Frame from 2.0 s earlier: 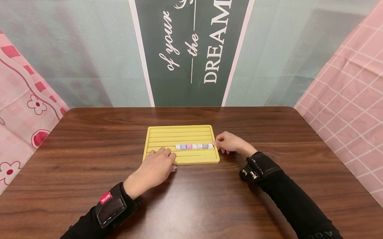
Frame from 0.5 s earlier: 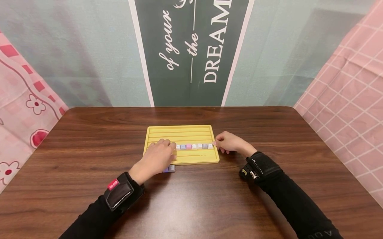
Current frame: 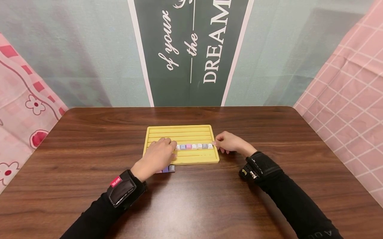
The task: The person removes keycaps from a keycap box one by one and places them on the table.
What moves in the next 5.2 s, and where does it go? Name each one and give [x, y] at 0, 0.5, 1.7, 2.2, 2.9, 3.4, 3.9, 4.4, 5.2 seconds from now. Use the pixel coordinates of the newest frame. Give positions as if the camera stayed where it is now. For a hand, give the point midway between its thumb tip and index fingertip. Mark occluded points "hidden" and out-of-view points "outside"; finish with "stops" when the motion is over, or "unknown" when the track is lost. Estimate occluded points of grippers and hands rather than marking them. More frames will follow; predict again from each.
left hand: [178, 154] [178, 153] [178, 148] stops

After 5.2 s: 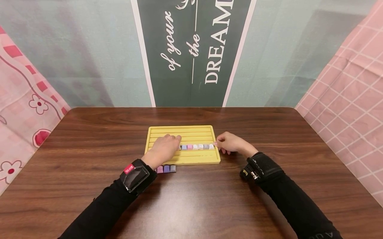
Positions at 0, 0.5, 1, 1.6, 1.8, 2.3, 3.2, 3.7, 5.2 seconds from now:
white keycap: [180, 147] [180, 148] [180, 150] [182, 156] [182, 159] [182, 162] [183, 169] stops
left hand: [181, 147] [180, 147] [181, 149] [183, 156] [184, 160] [185, 161] [185, 168] stops

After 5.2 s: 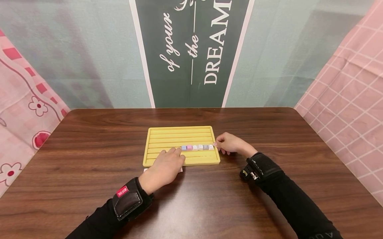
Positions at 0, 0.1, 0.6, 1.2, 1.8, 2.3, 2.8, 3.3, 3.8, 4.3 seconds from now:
left hand: [182, 167] [182, 168] [184, 168] [183, 168] [182, 167] [184, 167] [184, 163] [183, 158] [182, 156] [181, 153]

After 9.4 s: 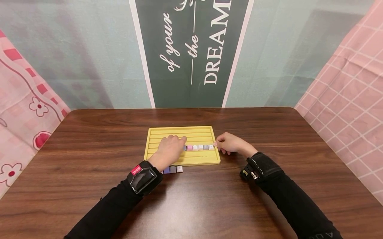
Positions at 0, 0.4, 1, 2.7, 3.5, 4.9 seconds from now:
left hand: [183, 147] [185, 147] [185, 148] [185, 150] [191, 157] [191, 171]

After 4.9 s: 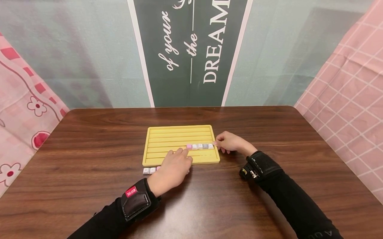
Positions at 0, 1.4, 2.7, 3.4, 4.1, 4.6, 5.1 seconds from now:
left hand: [190, 170] [188, 167] [188, 164] [184, 158] [169, 151] [157, 146] [144, 149]

